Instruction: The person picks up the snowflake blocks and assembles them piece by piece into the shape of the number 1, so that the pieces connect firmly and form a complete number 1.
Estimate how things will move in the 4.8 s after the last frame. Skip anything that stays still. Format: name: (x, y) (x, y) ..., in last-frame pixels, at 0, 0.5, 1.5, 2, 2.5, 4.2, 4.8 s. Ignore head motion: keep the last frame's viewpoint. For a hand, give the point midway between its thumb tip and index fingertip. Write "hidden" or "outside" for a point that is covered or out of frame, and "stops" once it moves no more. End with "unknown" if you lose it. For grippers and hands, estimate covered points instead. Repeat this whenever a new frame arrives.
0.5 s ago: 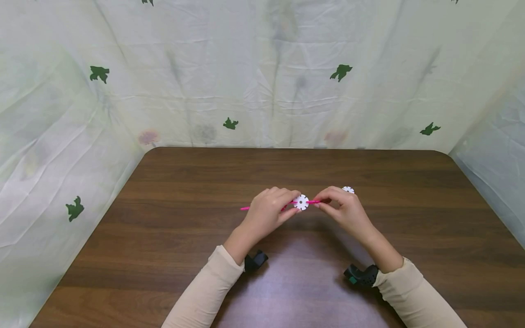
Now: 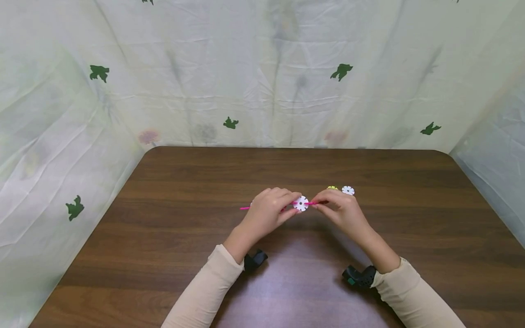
pink and white snowflake block chain: (285, 205) (286, 205) (266, 202) (262, 198) hidden (258, 196) (260, 198)
pink snowflake block: (313, 203) (313, 202) (305, 206) (300, 201) hidden (297, 197) (299, 199)
white snowflake block: (348, 190) (348, 190) (348, 190) (348, 190) (348, 190) (331, 191) (315, 199)
right hand: (305, 206) (304, 204) (302, 202) (329, 182) (341, 187) (324, 191) (311, 201)

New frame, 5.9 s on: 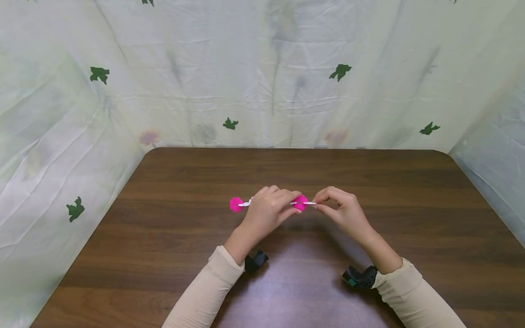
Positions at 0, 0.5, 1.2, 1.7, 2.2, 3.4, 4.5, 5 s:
pink and white snowflake block chain: (262, 203) (262, 205) (260, 207) (256, 210) (254, 208) stops
pink snowflake block: (300, 203) (299, 202) (298, 203) (297, 207) (294, 201) stops
white snowflake block: (310, 203) (310, 200) (308, 202) (305, 206) (301, 201) stops
yellow-green snowflake block: (332, 190) (332, 190) (332, 190) (332, 190) (332, 190) (332, 190) (322, 191) (312, 198)
right hand: (306, 206) (306, 203) (304, 203) (301, 204) (319, 187) (324, 190) (316, 192) (308, 200)

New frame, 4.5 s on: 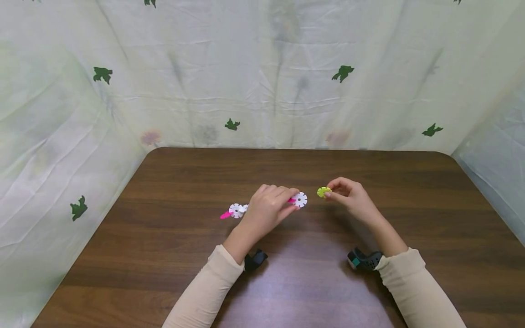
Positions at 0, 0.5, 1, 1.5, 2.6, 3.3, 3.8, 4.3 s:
pink and white snowflake block chain: (253, 208) (253, 209) (254, 210) (255, 210) (282, 201) (295, 211) (303, 219) hidden
pink snowflake block: (292, 200) (293, 201) (293, 202) (295, 202) (310, 192) (312, 187) (309, 189) hidden
white snowflake block: (299, 200) (300, 200) (301, 200) (302, 201) (321, 188) (319, 179) (310, 179) hidden
yellow-green snowflake block: (324, 192) (314, 199) (312, 200) (313, 200) (333, 187) (329, 171) (313, 168) hidden
left hand: (291, 199) (291, 200) (293, 201) (294, 201) (272, 196) (282, 211) (292, 218) unknown
right hand: (318, 193) (310, 201) (308, 203) (301, 200) (314, 187) (318, 173) (306, 174) unknown

